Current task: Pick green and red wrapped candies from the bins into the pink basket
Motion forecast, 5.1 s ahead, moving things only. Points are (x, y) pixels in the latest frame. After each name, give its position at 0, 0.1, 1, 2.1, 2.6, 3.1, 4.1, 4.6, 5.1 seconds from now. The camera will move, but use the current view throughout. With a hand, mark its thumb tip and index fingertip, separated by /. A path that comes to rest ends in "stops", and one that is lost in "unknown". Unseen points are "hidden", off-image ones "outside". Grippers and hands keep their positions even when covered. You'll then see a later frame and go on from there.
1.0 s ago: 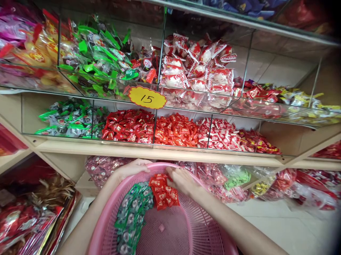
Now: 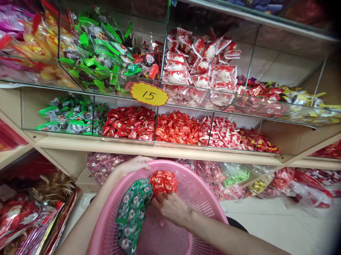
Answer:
orange-red wrapped candy: hidden hidden hidden hidden (182, 135) (173, 153) hidden hidden hidden
right hand: (157, 217)/(157, 205) (156, 209)/(158, 204) (173, 182)/(177, 187) (177, 149)/(177, 151) (179, 142)/(182, 139) (176, 159)/(177, 157) (168, 138)/(169, 138) (160, 136)/(161, 132) (164, 132)/(166, 130)

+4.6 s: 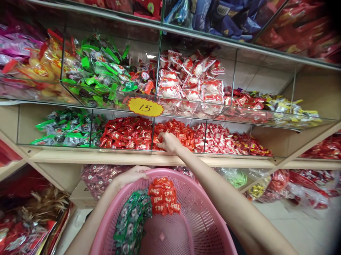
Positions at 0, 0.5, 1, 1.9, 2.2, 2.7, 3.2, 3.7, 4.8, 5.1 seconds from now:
pink plastic basket: (163, 220) (162, 223) (163, 224) (163, 223) (163, 223) (163, 222) (162, 222) (163, 224) (163, 228) (164, 228)
orange-red wrapped candy: (159, 139) (162, 137) (173, 189) (170, 187) (169, 187) hidden hidden hidden hidden hidden
orange-red wrapped candy: hidden hidden hidden hidden hidden hidden hidden (170, 137) (173, 169) (173, 181)
right hand: (157, 145)/(159, 140) (161, 141)/(163, 139) (175, 194)/(174, 189) (173, 189)/(171, 185) (172, 192)/(170, 186) (169, 158)/(170, 153) (172, 142)/(169, 135) (171, 142)/(168, 135) unknown

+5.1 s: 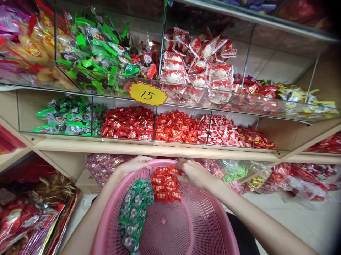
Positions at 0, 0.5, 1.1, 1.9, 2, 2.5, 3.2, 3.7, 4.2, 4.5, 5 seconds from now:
pink plastic basket: (165, 213) (164, 213) (163, 211) (164, 207) (164, 206) (164, 210) (164, 212) (164, 211) (164, 209) (164, 206) (165, 206)
orange-red wrapped candy: (175, 171) (159, 175) hidden hidden hidden hidden hidden hidden hidden hidden hidden
orange-red wrapped candy: hidden hidden hidden hidden (163, 128) (175, 155) (183, 186) (180, 185) (178, 194) (182, 196) (182, 195)
right hand: (176, 175)/(178, 171) (161, 183)/(163, 180) (163, 160)/(165, 160) (161, 133)/(163, 130) (161, 134)/(163, 130) (176, 158)/(178, 155) (188, 188)/(185, 184) (186, 186)/(182, 181) (181, 187)/(180, 183) (183, 176)/(183, 176) (163, 138)/(163, 132)

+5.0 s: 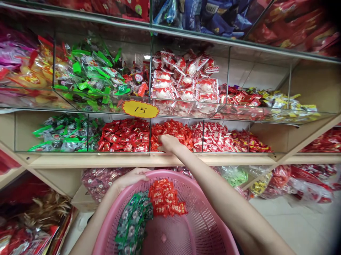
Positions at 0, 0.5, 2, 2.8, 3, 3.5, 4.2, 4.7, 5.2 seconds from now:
orange-red wrapped candy: hidden hidden hidden (173, 144) (175, 143) (184, 186) (182, 195) hidden hidden
right hand: (159, 148)/(159, 142) (164, 148)/(166, 142) (178, 158)/(179, 160) (169, 152)/(172, 151) (170, 149)/(175, 148) (185, 189)/(187, 185) (187, 197)/(184, 192) (181, 175)/(182, 176) (168, 144)/(171, 140)

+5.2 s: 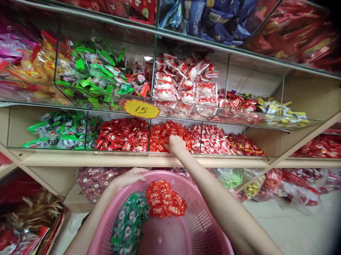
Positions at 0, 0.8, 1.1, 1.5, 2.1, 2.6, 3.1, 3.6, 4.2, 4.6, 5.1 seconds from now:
orange-red wrapped candy: hidden (167, 143) (172, 142) (180, 186) (180, 194) hidden hidden hidden hidden hidden hidden
orange-red wrapped candy: hidden hidden hidden hidden hidden hidden (179, 135) (179, 136) (179, 189) (176, 190) hidden
right hand: (167, 145)/(170, 142) (168, 146)/(170, 143) (172, 145)/(174, 143) (182, 190)/(184, 185) (184, 198)/(182, 195) (183, 172)/(183, 172) (181, 142)/(180, 136) (181, 139)/(182, 134) (183, 195)/(181, 190) (179, 193)/(179, 189) (175, 180)/(176, 176)

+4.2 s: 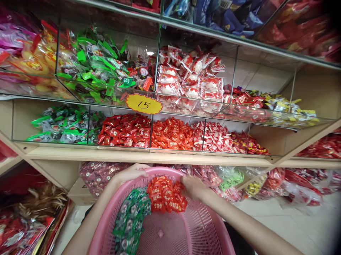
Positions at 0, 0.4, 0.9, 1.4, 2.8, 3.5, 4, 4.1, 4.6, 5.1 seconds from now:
orange-red wrapped candy: hidden hidden hidden hidden (186, 146) (174, 182) hidden hidden hidden hidden
orange-red wrapped candy: hidden hidden hidden hidden hidden hidden hidden hidden (177, 142) (172, 165)
right hand: (184, 191)/(182, 186) (180, 189)/(180, 185) (176, 176)/(177, 172) (174, 143)/(177, 142) (183, 152)/(184, 146) (177, 187)/(177, 179) (178, 145)/(178, 144) (177, 144)/(177, 142) (177, 146)/(177, 144) (174, 167)/(175, 164)

